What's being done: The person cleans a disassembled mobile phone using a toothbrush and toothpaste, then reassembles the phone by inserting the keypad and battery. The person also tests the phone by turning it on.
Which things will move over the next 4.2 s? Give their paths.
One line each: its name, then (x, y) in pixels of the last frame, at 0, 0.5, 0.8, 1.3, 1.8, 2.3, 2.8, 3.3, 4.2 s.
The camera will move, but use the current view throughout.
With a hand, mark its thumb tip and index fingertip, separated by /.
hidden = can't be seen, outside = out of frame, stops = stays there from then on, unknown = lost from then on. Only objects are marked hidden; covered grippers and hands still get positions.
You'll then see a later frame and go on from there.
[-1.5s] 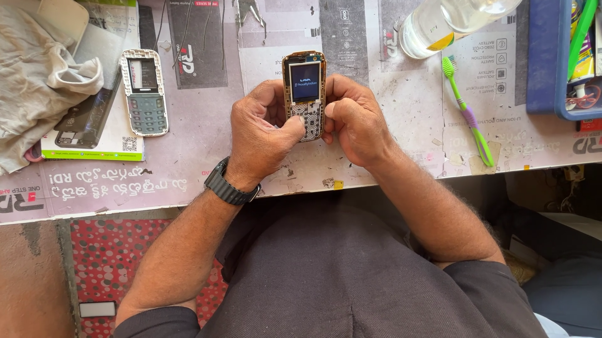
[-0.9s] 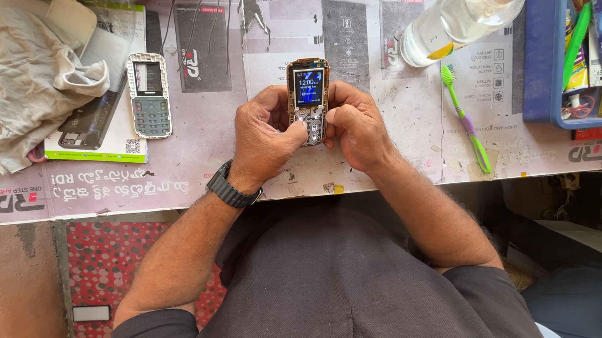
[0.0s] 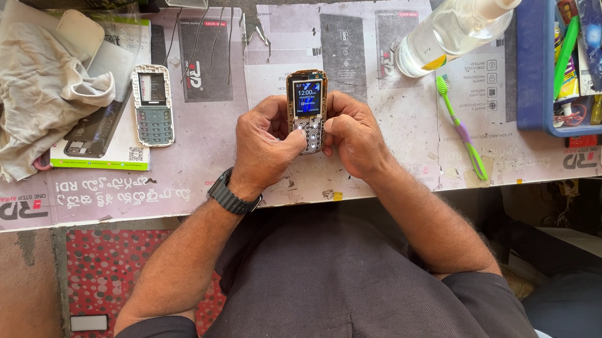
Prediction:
left hand: (302, 129)/(305, 109) (302, 130)/(304, 110) (300, 132)/(304, 112) (298, 128)/(296, 95) (299, 126)/(289, 93) (297, 125)/(288, 94) (295, 124)/(292, 104) (324, 134)/(294, 105) (317, 130)/(288, 98)
right hand: (331, 124)/(318, 116) (329, 125)/(316, 116) (331, 124)/(316, 114) (327, 119)/(317, 112) (331, 114)/(317, 105) (328, 117)/(314, 99) stops

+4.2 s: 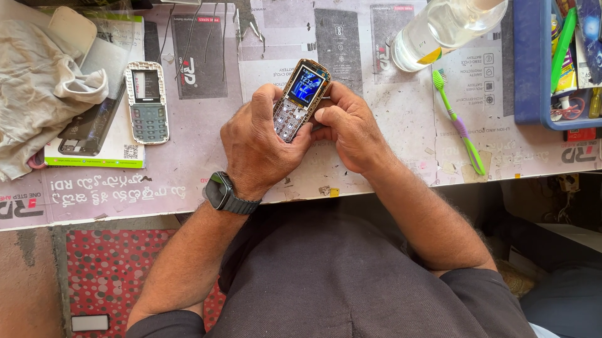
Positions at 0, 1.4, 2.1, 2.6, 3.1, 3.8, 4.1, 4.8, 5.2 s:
opened phone body with screen: (300, 100) (299, 102) (301, 101) (301, 101) (301, 102) (310, 107) (312, 106) (328, 110) (331, 112)
left hand: (310, 124)/(279, 91) (302, 124)/(282, 95) (302, 123)/(283, 95) (302, 122)/(284, 97) (301, 124)/(283, 97) (312, 129)/(293, 99) (317, 130)/(300, 97) (333, 136)/(318, 96) (337, 139)/(320, 99)
right hand: (321, 112)/(307, 89) (340, 97)/(333, 72) (345, 87)/(321, 76) (343, 84)/(317, 83) (340, 85)/(313, 82) (350, 86)/(319, 81) (352, 96)/(331, 83) (342, 123)/(342, 98) (347, 130)/(346, 103)

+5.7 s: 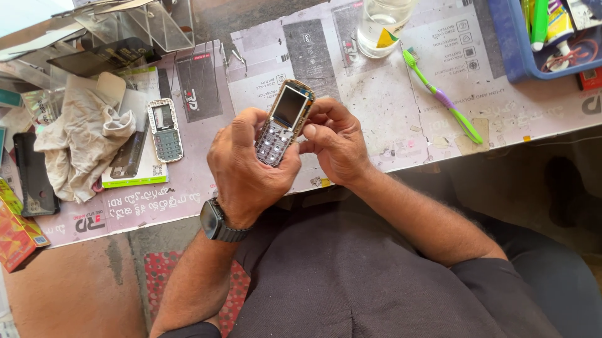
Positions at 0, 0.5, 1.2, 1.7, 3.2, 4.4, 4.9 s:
opened phone body with screen: (283, 123) (287, 126) (287, 125) (286, 126) (273, 131) (276, 146) (272, 156)
left hand: (290, 143)/(264, 115) (290, 147)/(264, 117) (290, 147)/(266, 125) (291, 147)/(265, 126) (279, 150)/(254, 133) (251, 152)/(256, 131) (250, 149)/(273, 137)
right hand: (310, 128)/(307, 112) (313, 129)/(309, 112) (312, 133)/(307, 108) (312, 133)/(306, 110) (324, 98)/(326, 86) (296, 109)/(282, 111) (285, 117)/(272, 117)

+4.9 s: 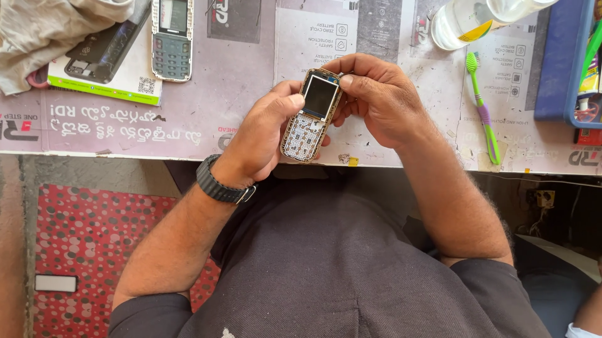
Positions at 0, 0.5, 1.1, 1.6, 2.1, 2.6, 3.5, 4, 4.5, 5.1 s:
opened phone body with screen: (311, 115) (306, 117) (315, 115) (332, 110) (346, 114) (346, 119) (346, 120) (332, 134) (170, 158) (177, 121)
red phone battery: hidden hidden (371, 95) (396, 84) stops
white phone front cover with keypad: (172, 36) (172, 36) (172, 36) (172, 36) (172, 36) (172, 36) (172, 36) (172, 36) (162, 44) (211, 62)
left hand: (295, 99)/(317, 94) (284, 88)/(321, 95) (314, 101)/(330, 90) (334, 87)/(349, 88) (334, 102)/(355, 89) (332, 131)/(359, 93) (333, 130)/(357, 97) (323, 143)/(347, 108) (148, 169)/(172, 127) (176, 127)/(175, 90)
right hand: (347, 78)/(325, 72) (332, 81)/(315, 73) (362, 115)/(371, 85) (381, 106)/(400, 74) (353, 128)/(383, 82) (364, 129)/(382, 87) (357, 132)/(378, 88) (376, 93)/(394, 59) (170, 62)/(193, 19) (241, 89)/(238, 25)

